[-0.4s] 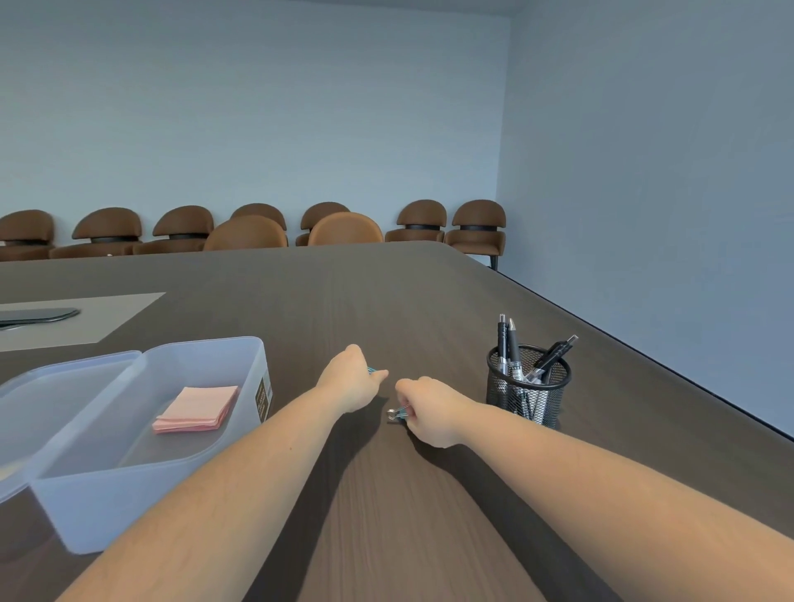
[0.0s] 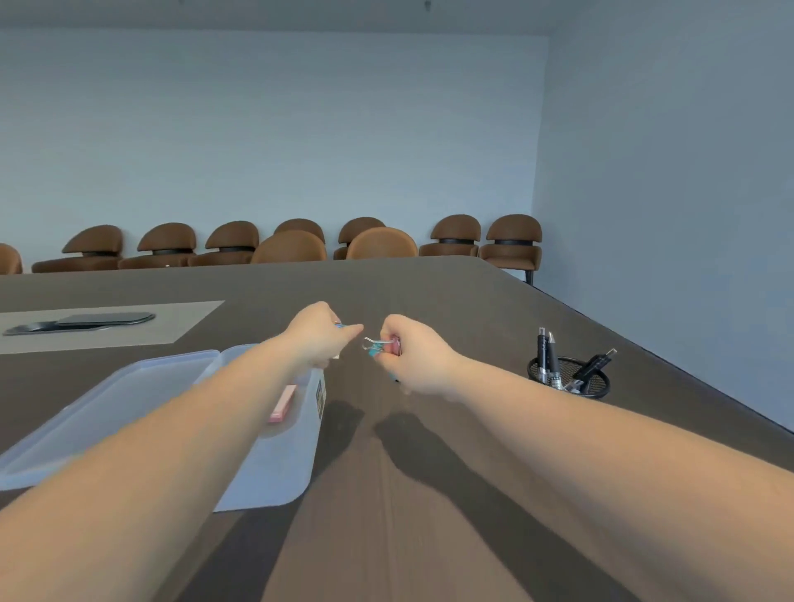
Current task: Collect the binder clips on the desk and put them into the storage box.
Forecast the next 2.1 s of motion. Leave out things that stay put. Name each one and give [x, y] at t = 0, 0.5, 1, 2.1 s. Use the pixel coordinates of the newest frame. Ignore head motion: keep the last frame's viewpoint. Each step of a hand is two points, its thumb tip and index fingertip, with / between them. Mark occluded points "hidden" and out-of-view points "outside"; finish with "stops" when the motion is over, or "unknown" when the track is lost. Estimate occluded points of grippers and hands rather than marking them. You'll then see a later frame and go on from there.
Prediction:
bunch of teal and pink binder clips: [382, 346] [256, 396] hidden hidden
translucent storage box lid: [105, 407] [105, 407] [105, 407] [278, 372]
left hand: [359, 325]/[334, 341] [277, 431]/[251, 429] [166, 397]/[155, 460] [220, 403]/[229, 409]
right hand: [382, 350]/[390, 351] [268, 397]/[264, 394] [285, 409]/[297, 372] [343, 411]/[330, 433]

